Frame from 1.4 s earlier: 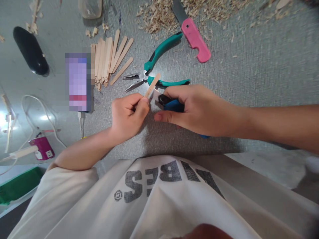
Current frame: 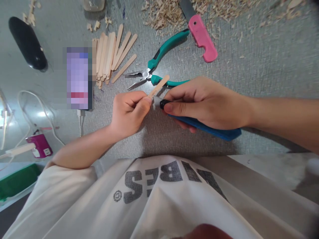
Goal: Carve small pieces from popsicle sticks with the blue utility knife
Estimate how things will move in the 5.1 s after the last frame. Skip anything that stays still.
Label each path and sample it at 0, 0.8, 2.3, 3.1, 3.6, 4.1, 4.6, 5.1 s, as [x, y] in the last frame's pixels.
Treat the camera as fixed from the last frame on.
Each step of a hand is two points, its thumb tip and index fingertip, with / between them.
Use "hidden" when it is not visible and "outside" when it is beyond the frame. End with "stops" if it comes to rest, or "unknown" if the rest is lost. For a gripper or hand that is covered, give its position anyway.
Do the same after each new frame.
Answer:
wooden popsicle stick: [157, 89] [156, 89] hidden [153, 86] [152, 103] [162, 107] [160, 115] [163, 108]
blue utility knife: [195, 123] [192, 121] [168, 156] [181, 120] [191, 93] [203, 73] [195, 97] [176, 109]
right hand: [154, 111]/[178, 118] [154, 101]/[180, 112] [164, 162]/[171, 159] unknown

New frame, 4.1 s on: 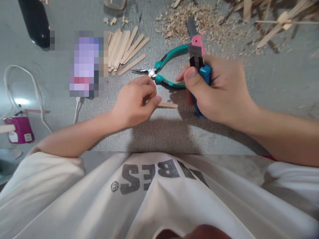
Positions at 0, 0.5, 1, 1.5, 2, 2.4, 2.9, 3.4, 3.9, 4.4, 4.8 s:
wooden popsicle stick: [161, 104] [159, 112] [160, 107] [161, 107] [162, 107] [163, 107] [164, 107] [146, 89] [149, 92] [149, 94] [144, 91]
blue utility knife: [201, 78] [190, 100] [173, 109] [170, 110] [171, 110] [172, 109] [172, 108] [169, 125] [159, 107] [158, 106] [163, 111]
left hand: [159, 100]/[147, 107] [160, 131]/[159, 118] [161, 148]/[175, 117] [164, 149]/[176, 113] [163, 148]/[176, 112] [164, 147]/[176, 114] [164, 145]/[176, 113] [154, 109]/[148, 97] [151, 106]/[151, 112] [150, 108]/[147, 114] [154, 104]/[146, 103]
right hand: [178, 73]/[185, 85] [177, 102]/[180, 103] [174, 113]/[186, 119] [173, 115]/[181, 121] [172, 114]/[179, 121] [179, 118]/[183, 121] [179, 117]/[184, 124] [153, 107]/[158, 112] [156, 111]/[161, 120] [158, 110]/[162, 120] [155, 107]/[147, 103]

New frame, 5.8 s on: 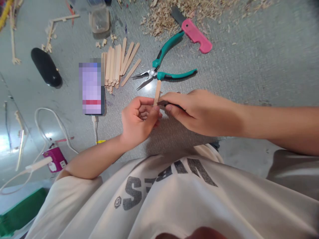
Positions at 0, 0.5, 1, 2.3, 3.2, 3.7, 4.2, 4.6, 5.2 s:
wooden popsicle stick: [157, 95] [159, 96] [162, 98] [163, 99] [163, 97] stops
blue utility knife: [172, 106] [205, 134] [195, 126] [203, 132] [200, 127] [199, 127] [200, 130] [200, 130] [196, 126]
left hand: [169, 104]/[155, 106] [172, 106]/[157, 106] [170, 110]/[160, 109] [165, 114]/[164, 108] [173, 110]/[161, 107] [169, 110]/[162, 105] [167, 112]/[161, 108] [168, 111]/[159, 110] [172, 109]/[158, 107]
right hand: [168, 107]/[158, 109] [165, 105]/[172, 116] [164, 107]/[171, 116] [166, 106]/[177, 122] [165, 106]/[176, 119] [167, 104]/[174, 119] [167, 106]/[172, 121] [165, 107]/[173, 122] [165, 106]/[176, 121]

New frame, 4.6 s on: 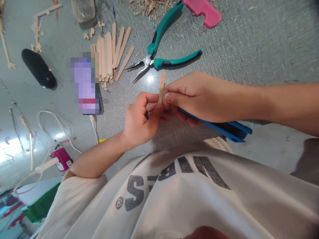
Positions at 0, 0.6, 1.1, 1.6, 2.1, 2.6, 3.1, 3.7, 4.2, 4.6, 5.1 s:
blue utility knife: [207, 123] [201, 118] [205, 121] [207, 123] [205, 119] [206, 120] [206, 120] [206, 120] [207, 124] [206, 122] [205, 120]
left hand: [167, 105]/[158, 104] [171, 101]/[157, 100] [169, 103]/[160, 100] [171, 105]/[160, 101] [170, 104]/[157, 100] [171, 104]/[159, 96] [170, 102]/[158, 98] [170, 104]/[158, 96] [172, 107]/[159, 102] stops

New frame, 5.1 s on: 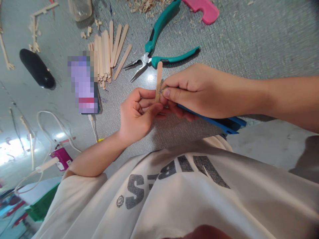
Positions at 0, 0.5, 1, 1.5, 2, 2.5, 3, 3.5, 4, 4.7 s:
blue utility knife: [203, 118] [205, 119] [207, 124] [209, 124] [205, 119] [204, 121] [201, 112] [209, 72] [209, 83] [198, 120]
left hand: [170, 100]/[155, 99] [169, 101]/[157, 99] [170, 105]/[158, 103] [168, 105]/[156, 105] [170, 101]/[154, 102] [170, 102]/[159, 102] [164, 96]/[155, 98] [156, 95]/[150, 97] [158, 93]/[155, 94] [161, 93]/[154, 97]
right hand: [165, 95]/[175, 111] [168, 96]/[173, 111] [167, 100]/[177, 113] [163, 100]/[175, 114] [162, 98]/[174, 113] [164, 97]/[175, 112] [163, 81]/[169, 97] [184, 30]/[188, 61] [167, 56]/[180, 68] [159, 94]/[166, 106]

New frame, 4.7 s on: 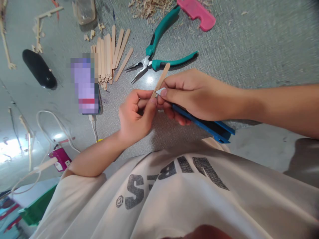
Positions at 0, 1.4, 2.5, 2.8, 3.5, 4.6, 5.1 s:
right hand: [159, 95]/[166, 107] [162, 96]/[165, 108] [161, 96]/[164, 109] [161, 95]/[164, 109] [158, 94]/[163, 106] [158, 100]/[168, 113] [162, 97]/[163, 112]

